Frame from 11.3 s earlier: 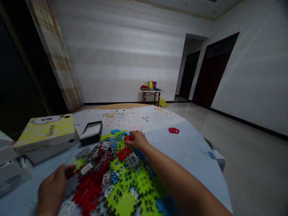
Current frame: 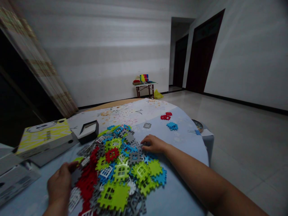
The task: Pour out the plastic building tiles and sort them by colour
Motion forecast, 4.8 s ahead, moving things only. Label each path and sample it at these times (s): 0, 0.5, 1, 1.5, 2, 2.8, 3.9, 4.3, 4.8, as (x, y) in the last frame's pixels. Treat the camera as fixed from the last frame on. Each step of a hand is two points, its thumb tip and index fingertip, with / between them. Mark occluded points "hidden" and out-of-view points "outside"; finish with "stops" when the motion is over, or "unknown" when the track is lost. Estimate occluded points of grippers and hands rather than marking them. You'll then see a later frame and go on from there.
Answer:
grey window tile: (140, 150) (141, 150) (143, 132) (139, 125) (139, 125) (139, 125) (139, 125) (139, 125) hidden
grey square tile: (135, 157) (135, 157) (145, 143) (146, 144) (146, 144) (143, 136) (146, 126) stops
solid grey tile: (130, 138) (130, 138) (130, 138) (130, 138) (130, 138) (130, 138) (129, 138) (136, 134) (141, 119)
right hand: (143, 149)/(140, 145) (143, 156)/(142, 148) (145, 130)/(147, 129) (145, 126)/(147, 124) (144, 145)/(144, 135) (143, 141)/(144, 134) (128, 145)/(131, 136) (134, 138)/(136, 132) (141, 124)/(144, 119)

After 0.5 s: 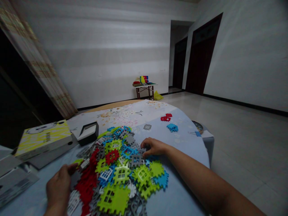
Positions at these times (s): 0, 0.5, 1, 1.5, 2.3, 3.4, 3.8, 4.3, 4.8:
grey window tile: (142, 152) (144, 133) (140, 127) (140, 127) (140, 127) (140, 127) (140, 127) hidden hidden
grey square tile: (136, 160) (145, 144) (146, 146) (146, 146) (143, 137) (147, 127) stops
solid grey tile: (130, 139) (130, 139) (130, 139) (130, 139) (130, 139) (130, 139) (137, 135) (142, 120) (144, 123)
right hand: (144, 157)/(142, 150) (145, 131)/(147, 131) (145, 128)/(147, 126) (145, 146)/(144, 137) (143, 142)/(144, 135) (128, 146)/(131, 138) (134, 140)/(136, 133) (141, 125)/(144, 120) (130, 134)/(129, 133)

